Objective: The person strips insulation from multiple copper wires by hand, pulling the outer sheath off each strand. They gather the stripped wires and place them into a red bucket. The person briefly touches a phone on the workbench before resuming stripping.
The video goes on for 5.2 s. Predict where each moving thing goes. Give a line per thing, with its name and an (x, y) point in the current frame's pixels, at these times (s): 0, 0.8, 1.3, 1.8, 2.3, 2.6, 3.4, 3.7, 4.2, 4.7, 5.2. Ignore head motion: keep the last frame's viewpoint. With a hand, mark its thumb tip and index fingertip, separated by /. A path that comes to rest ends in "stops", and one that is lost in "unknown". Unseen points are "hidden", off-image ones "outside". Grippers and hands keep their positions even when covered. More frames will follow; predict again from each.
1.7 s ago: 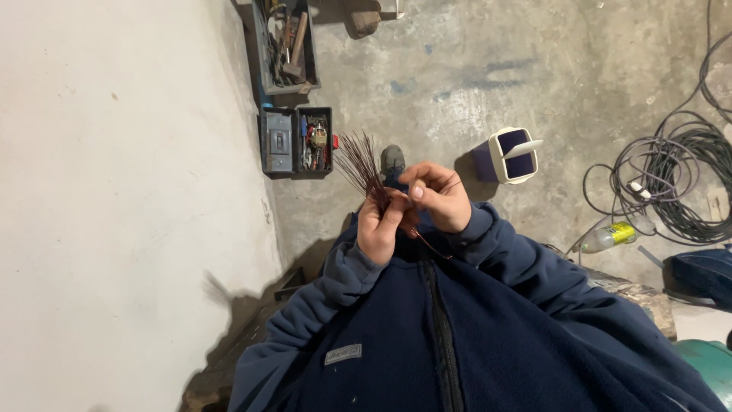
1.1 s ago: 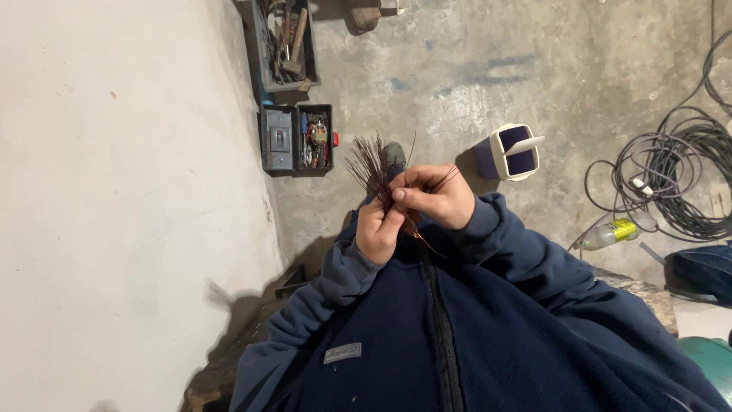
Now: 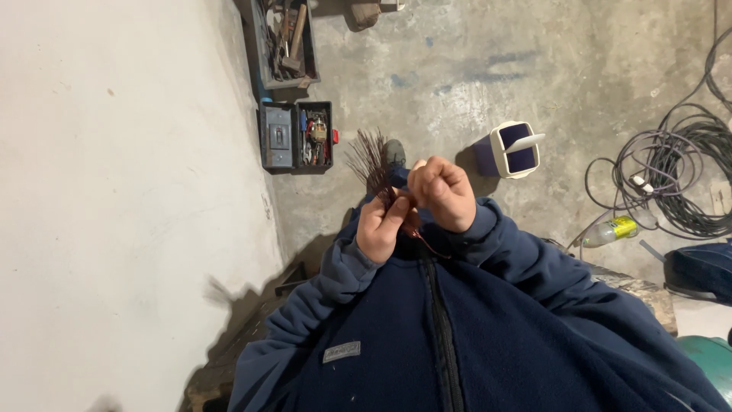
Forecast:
bundle of reddish copper wire strands: (387, 192) (391, 194) (390, 195) (382, 194) (382, 192) (388, 191) (382, 188) (374, 186) (402, 213) (380, 203) (368, 196)
left hand: (404, 201)/(412, 207) (404, 203)/(415, 197) (404, 201)/(413, 194) (397, 200)/(409, 204) (398, 195)/(409, 203) (406, 199)/(415, 205) (399, 194)/(408, 203) (391, 187)/(401, 195) (397, 198)/(399, 193) (363, 191)/(382, 184) (374, 190)/(378, 194)
right hand: (442, 184)/(429, 191) (409, 189)/(406, 191) (405, 194)/(408, 189) (412, 187)/(410, 188) (426, 184)/(421, 170) (404, 188)/(398, 179) (423, 186)/(419, 187) (492, 157)/(492, 144) (434, 195)/(417, 178) (414, 206)/(413, 190) (420, 223)/(419, 197)

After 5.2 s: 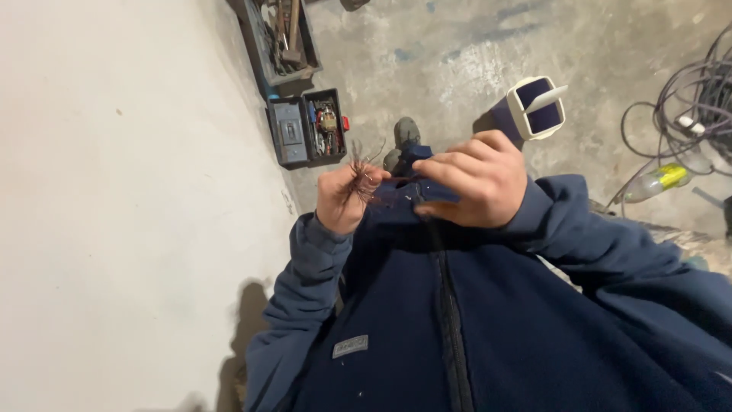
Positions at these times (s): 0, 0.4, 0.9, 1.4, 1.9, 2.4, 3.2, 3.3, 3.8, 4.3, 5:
bundle of reddish copper wire strands: (366, 183) (368, 208) (352, 179) (354, 184) (350, 186) (352, 191) (345, 183) (343, 183) (344, 186) (340, 183) (343, 177)
left hand: (374, 176)/(380, 179) (383, 186)/(384, 179) (361, 171)/(365, 169) (371, 179)/(374, 177) (371, 180)/(372, 180) (364, 183)/(370, 185) (356, 177)/(364, 180) (357, 176)/(365, 180) (358, 180)/(367, 183) (354, 178)/(362, 179) (343, 164)/(353, 165)
right hand: (420, 205)/(416, 178) (423, 192)/(422, 179) (426, 191)/(425, 182) (438, 183)/(444, 163) (441, 193)/(441, 178) (441, 207)/(434, 215) (430, 227)/(429, 190) (427, 221)/(435, 193) (438, 197)/(437, 171) (445, 229)/(438, 214) (428, 208)/(433, 228)

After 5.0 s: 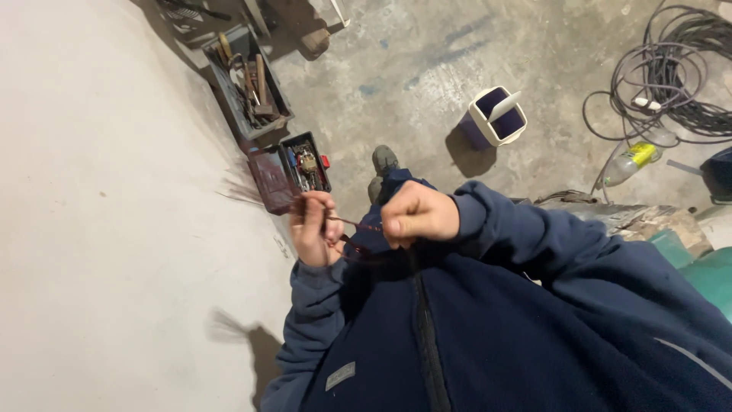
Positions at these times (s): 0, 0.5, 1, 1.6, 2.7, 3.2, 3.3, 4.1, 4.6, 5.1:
bundle of reddish copper wire strands: (309, 213) (297, 218) (344, 212) (341, 216) stops
left hand: (310, 201)/(319, 199) (293, 211)/(304, 206) (354, 209)/(366, 204) (361, 213)/(361, 205) (352, 215)/(356, 212) (354, 215)/(356, 209) stops
right hand: (389, 227)/(401, 245) (387, 195)/(397, 228) (348, 210)/(345, 197) (358, 196)/(362, 194) (361, 190)/(365, 193) (365, 195)/(369, 191) (365, 196)/(365, 189) (360, 193)/(350, 181) (360, 185)/(366, 188) (379, 187)/(372, 179)

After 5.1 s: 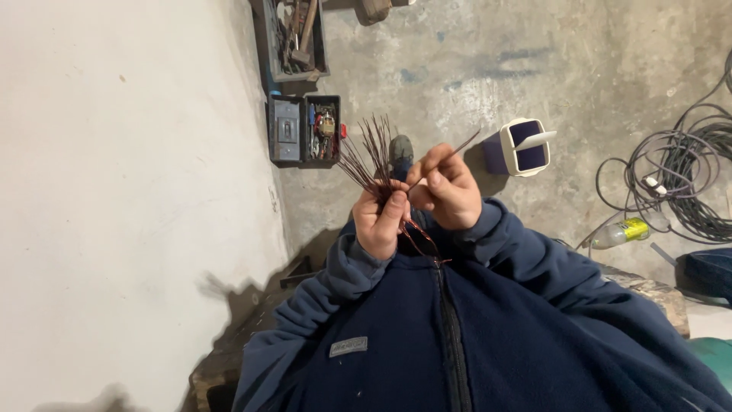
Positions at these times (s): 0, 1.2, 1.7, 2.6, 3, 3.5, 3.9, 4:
bundle of reddish copper wire strands: (384, 192) (386, 191) (390, 190) (384, 188) (388, 162) (415, 214) (389, 172) (395, 196)
left hand: (400, 195)/(403, 190) (404, 193)/(407, 190) (408, 190)/(412, 178) (404, 188)/(404, 188) (402, 165)/(409, 165) (403, 195)/(417, 191) (403, 175)/(403, 173) (406, 185)/(405, 177)
right hand: (437, 174)/(430, 163) (417, 177)/(415, 177) (410, 176)/(402, 164) (450, 149)/(444, 163) (433, 163)/(427, 156) (431, 190)/(423, 196) (431, 180)/(441, 173) (431, 187)/(441, 179)

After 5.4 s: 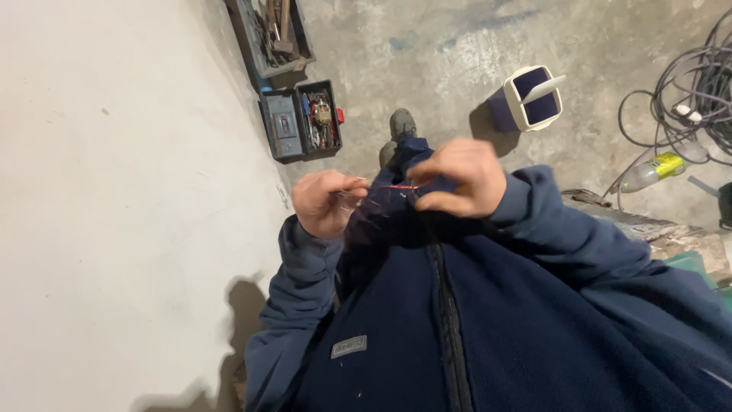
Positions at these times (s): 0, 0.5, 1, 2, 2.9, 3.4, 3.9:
bundle of reddish copper wire strands: (357, 204) (339, 189) (325, 177) (296, 168) (308, 162) (296, 152) (299, 156)
left hand: (371, 189)/(359, 182) (353, 184)/(345, 181) (344, 173)/(342, 170) (293, 160)/(307, 155) (304, 162)/(323, 156) (285, 149)/(301, 141) (285, 155)/(302, 145)
right hand: (425, 194)/(417, 188) (428, 197)/(414, 183) (420, 187)/(426, 169) (454, 137)/(426, 145) (400, 169)/(386, 186) (380, 185)/(389, 164) (399, 187)/(397, 187)

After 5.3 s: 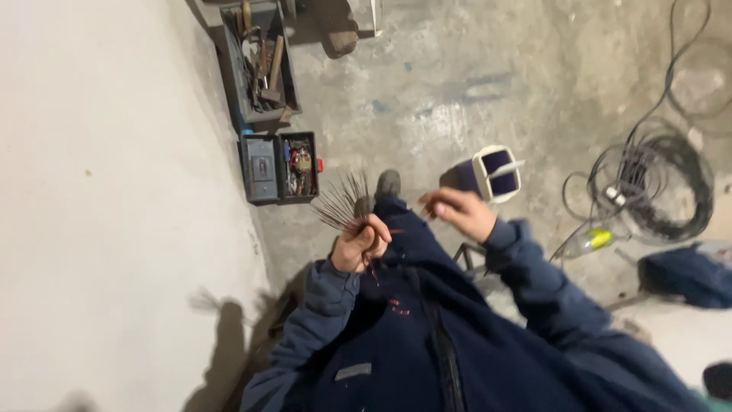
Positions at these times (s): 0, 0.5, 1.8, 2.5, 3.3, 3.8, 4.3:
bundle of reddish copper wire strands: (359, 227) (386, 181) outside outside outside outside (342, 327)
left hand: (365, 230)/(384, 238) (402, 180)/(409, 177) outside outside outside outside (360, 333)/(369, 314)
right hand: (432, 211)/(425, 202) (417, 198)/(416, 204) outside outside outside outside (307, 274)/(295, 268)

